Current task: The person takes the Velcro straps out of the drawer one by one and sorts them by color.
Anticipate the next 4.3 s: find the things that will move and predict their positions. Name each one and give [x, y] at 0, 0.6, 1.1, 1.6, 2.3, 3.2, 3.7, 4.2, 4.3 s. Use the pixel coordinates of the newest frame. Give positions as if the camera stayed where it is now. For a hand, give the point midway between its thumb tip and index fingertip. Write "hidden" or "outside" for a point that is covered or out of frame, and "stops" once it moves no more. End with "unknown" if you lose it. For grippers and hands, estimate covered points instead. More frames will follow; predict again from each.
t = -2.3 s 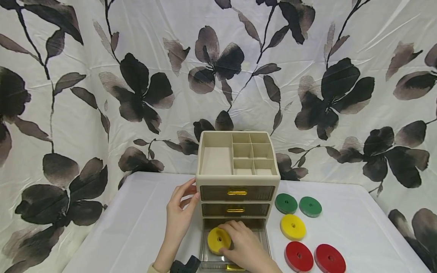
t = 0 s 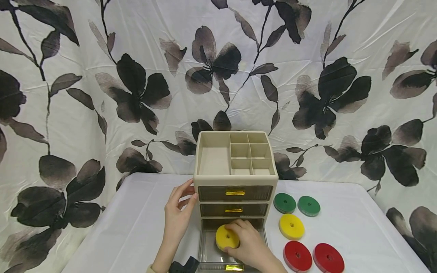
yellow Velcro strap roll: [227, 237] [239, 235] [252, 232] [270, 231] [296, 228] [314, 226] stops
right hand: [217, 237] [228, 235] [242, 232] [261, 230] [285, 227] [304, 225] stops

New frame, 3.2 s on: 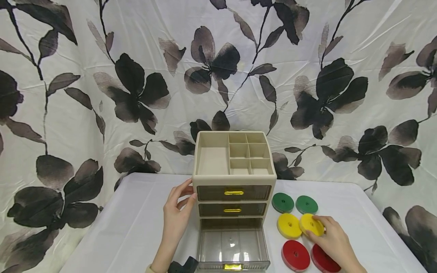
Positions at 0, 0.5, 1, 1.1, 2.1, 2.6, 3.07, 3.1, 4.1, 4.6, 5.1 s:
right hand: [302, 224] [304, 222] [304, 223] [304, 223] [305, 223] [301, 225] [291, 238] [290, 239] outside outside outside

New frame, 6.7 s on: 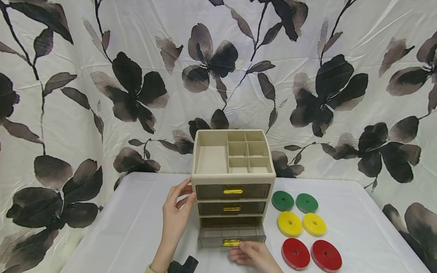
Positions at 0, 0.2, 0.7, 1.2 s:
translucent drawer with gold handle: [231, 236] [231, 233] [231, 228] [231, 225]
right hand: [228, 244] [228, 240] [227, 231] [227, 227]

